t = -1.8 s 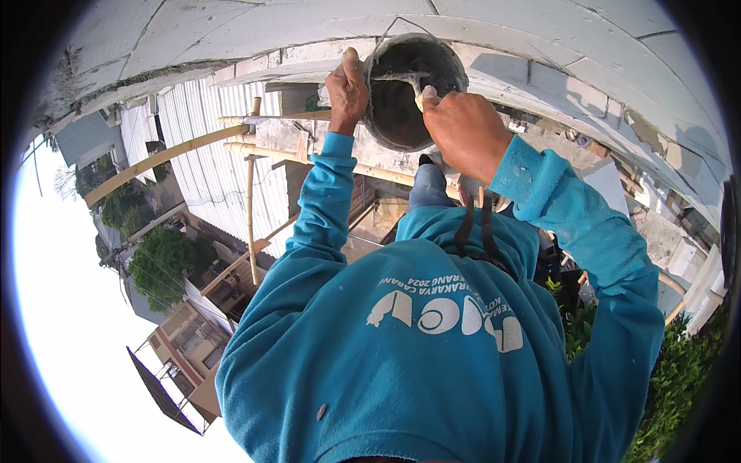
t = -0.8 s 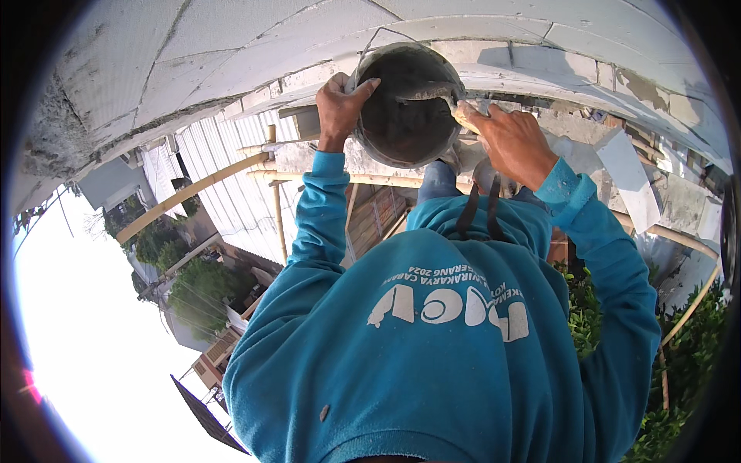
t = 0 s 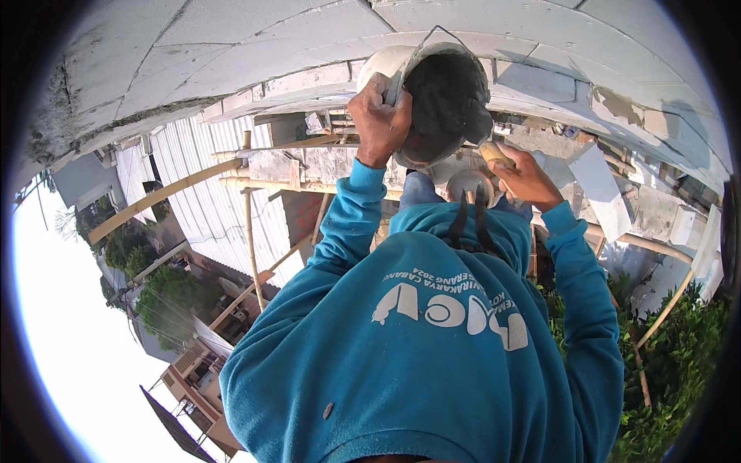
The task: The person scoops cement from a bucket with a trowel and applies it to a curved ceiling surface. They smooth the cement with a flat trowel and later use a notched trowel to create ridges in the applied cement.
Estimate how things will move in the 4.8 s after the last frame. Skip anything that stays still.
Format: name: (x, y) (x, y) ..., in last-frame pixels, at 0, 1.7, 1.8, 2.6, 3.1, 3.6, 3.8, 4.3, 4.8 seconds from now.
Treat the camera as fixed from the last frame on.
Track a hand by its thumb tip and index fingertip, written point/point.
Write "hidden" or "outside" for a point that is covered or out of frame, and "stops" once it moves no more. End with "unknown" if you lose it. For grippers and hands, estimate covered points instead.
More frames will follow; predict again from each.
cement bucket with wire handle: (431, 102) (482, 113) (498, 118) (506, 113) (482, 120) (433, 148) (433, 152) (452, 142) (437, 148)
wooden-handled trowel: (477, 127) (519, 151) (510, 149) (498, 141) (572, 129) (608, 102) (611, 100) (625, 97) (600, 97)
left hand: (402, 89)/(394, 93) (461, 90)/(446, 95) (481, 97)/(465, 99) (476, 86)/(462, 93) (448, 99)/(430, 110) (395, 138)/(388, 146) (394, 142)/(385, 155) (415, 132)/(403, 141) (399, 140)/(386, 152)
right hand: (489, 164)/(488, 147) (560, 188)/(571, 168) (550, 191)/(558, 168) (500, 190)/(511, 171) (537, 152)/(544, 150) (586, 92)/(587, 101) (592, 90)/(595, 102) (602, 84)/(611, 100) (572, 93)/(574, 99)

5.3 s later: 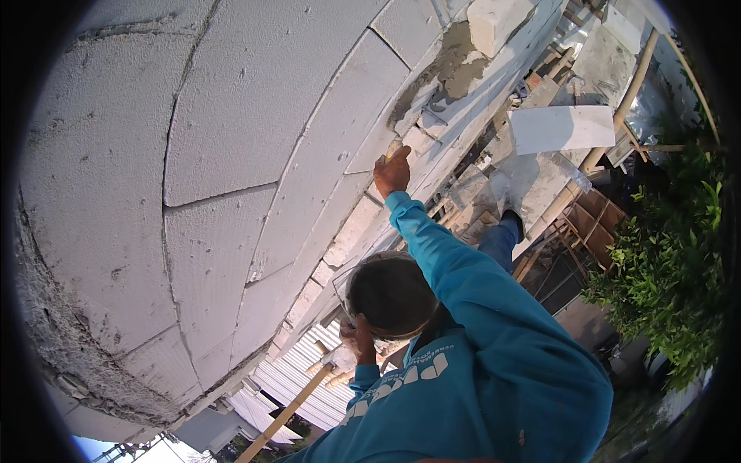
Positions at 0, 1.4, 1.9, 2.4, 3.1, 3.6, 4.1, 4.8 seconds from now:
cement bucket with wire handle: (390, 294) (382, 234) (376, 272) (362, 316) (374, 297) (375, 308) (360, 288) (335, 280)
wooden-handled trowel: (402, 125) (424, 235) (432, 109) (431, 94) (441, 87) (387, 151) (408, 247) (378, 292)
left hand: (360, 315)/(360, 325) (348, 242)/(350, 263) (344, 290)/(343, 309) (333, 335)/(334, 348) (343, 325)/(345, 333) (347, 330)/(349, 341) (338, 307)/(339, 314) (311, 296)/(312, 308)
right hand: (379, 161)/(397, 154) (451, 278)/(450, 258) (418, 148)/(432, 145) (410, 135)/(428, 129) (422, 126)/(433, 120) (372, 186)/(388, 180) (445, 275)/(450, 248) (416, 319)/(409, 306)

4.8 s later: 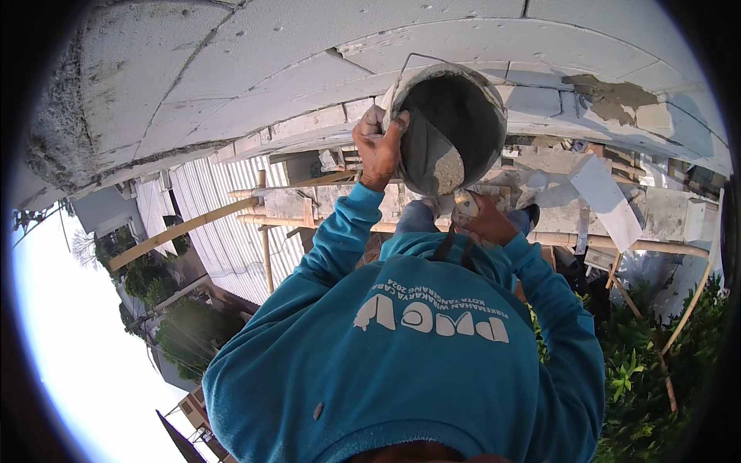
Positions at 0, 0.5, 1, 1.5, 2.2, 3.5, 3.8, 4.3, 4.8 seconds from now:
cement bucket with wire handle: (447, 125) (412, 152) (355, 182) (362, 175) (353, 185) (366, 144) (388, 143) (400, 138) (361, 152)
wooden-handled trowel: (441, 169) (530, 126) (547, 88) (482, 78) (505, 86) (435, 145) (420, 190) (442, 161) (488, 104)
left hand: (401, 118)/(390, 129) (366, 149)/(355, 172) (311, 188)/(304, 207) (313, 182)/(312, 196) (307, 190)/(307, 202) (349, 149)/(343, 154) (361, 149)/(351, 155) (365, 143)/(359, 160) (320, 158)/(321, 162)
right hand: (458, 221)/(455, 204) (495, 162)/(501, 158) (513, 90)/(522, 99) (441, 85)/(458, 94) (474, 93)/(490, 101) (477, 161)/(475, 141) (462, 218)/(456, 195) (449, 210)/(455, 195) (455, 125)/(467, 129)

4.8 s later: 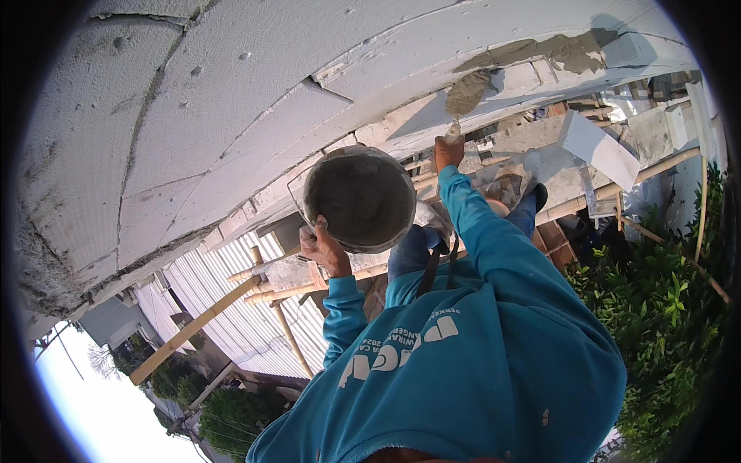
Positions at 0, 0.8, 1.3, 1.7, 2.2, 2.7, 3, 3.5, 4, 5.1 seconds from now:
cement bucket with wire handle: (360, 199) (318, 270) (323, 262) (329, 266) (322, 275) (324, 276) (328, 279) (325, 262) (341, 251) (378, 214)
wooden-handled trowel: (461, 102) (415, 97) (464, 97) (421, 113) (407, 104) (413, 116) (405, 111) (401, 97) (440, 87) (470, 80)
left hand: (319, 222)/(322, 226) (287, 293)/(291, 307) (288, 288)/(292, 296) (293, 289)/(296, 298) (291, 298)/(293, 309) (293, 304)/(294, 305) (297, 304)/(299, 316) (293, 287)/(295, 298) (302, 270)/(303, 286) (329, 228)/(325, 249)
right hand: (438, 136)/(451, 136) (380, 120)/(401, 121) (436, 124)/(450, 127) (394, 141)/(410, 141) (379, 122)/(395, 123) (380, 137)/(396, 138) (375, 132)/(390, 132) (361, 125)/(369, 125) (401, 108)/(414, 109) (443, 96)/(459, 94)

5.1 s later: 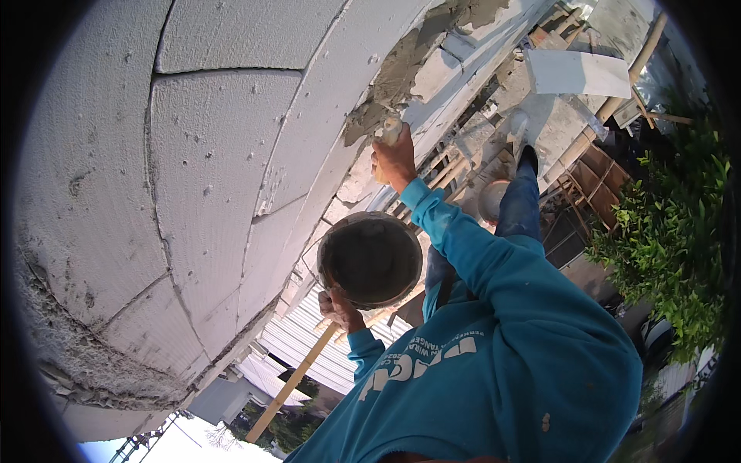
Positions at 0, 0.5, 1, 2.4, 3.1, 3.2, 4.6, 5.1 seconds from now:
cement bucket with wire handle: (369, 259) (376, 250) (373, 251) (390, 181) (386, 226) (385, 229) (391, 243) (395, 231)
wooden-handled trowel: (390, 109) (401, 99) (398, 96) (430, 203) (447, 90) (445, 97) (481, 62) (481, 66)
left hand: (333, 287)/(337, 301) (336, 274)/(340, 284) (333, 281)/(337, 294) (356, 196)/(352, 217) (362, 252)/(366, 269) (360, 256)/(364, 272) (366, 274)/(373, 286) (368, 263)/(372, 277)
right hand: (374, 140)/(388, 128) (385, 140)/(401, 127) (396, 123)/(416, 114) (474, 230)/(459, 205) (451, 141)/(466, 125) (446, 145)/(460, 131) (525, 82)/(515, 69) (517, 99)/(517, 85)

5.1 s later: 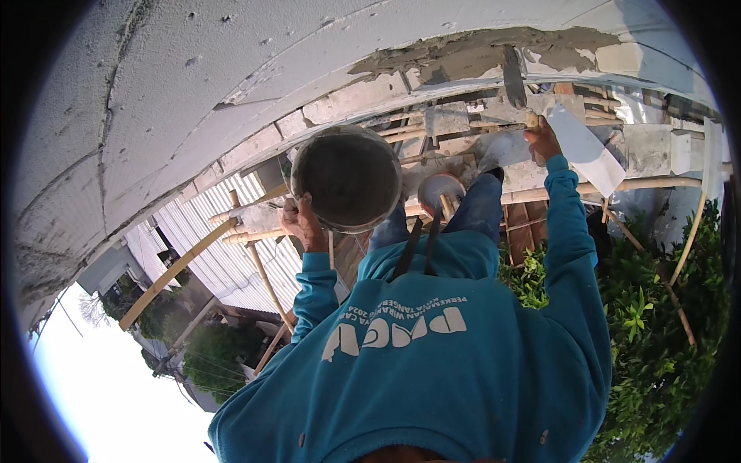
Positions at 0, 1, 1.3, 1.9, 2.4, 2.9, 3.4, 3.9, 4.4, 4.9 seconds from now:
cement bucket with wire handle: (346, 178) (316, 207) (317, 200) (338, 157) (370, 147) (406, 127) (380, 152) (381, 158) (388, 159) (379, 157)
wooden-handled trowel: (515, 88) (458, 111) (500, 101) (425, 139) (413, 169) (501, 134) (568, 75) (570, 82) (558, 86) (549, 99)
left hand: (305, 197)/(303, 213) (288, 230)/(286, 240) (283, 221)/(285, 231) (303, 169)/(298, 188) (332, 153)/(321, 168) (355, 137)/(350, 156) (335, 166)/(327, 188) (335, 172)/(332, 193) (342, 169)/(336, 189) (334, 170)/(322, 192)
right hand: (523, 134)/(531, 123) (480, 154)/(488, 132) (498, 152)/(512, 139) (474, 188)/(476, 159) (448, 212)/(442, 183) (511, 196)/(515, 177) (527, 77)/(551, 85) (550, 98)/(553, 98) (571, 118)/(561, 124) (561, 132)/(556, 128)

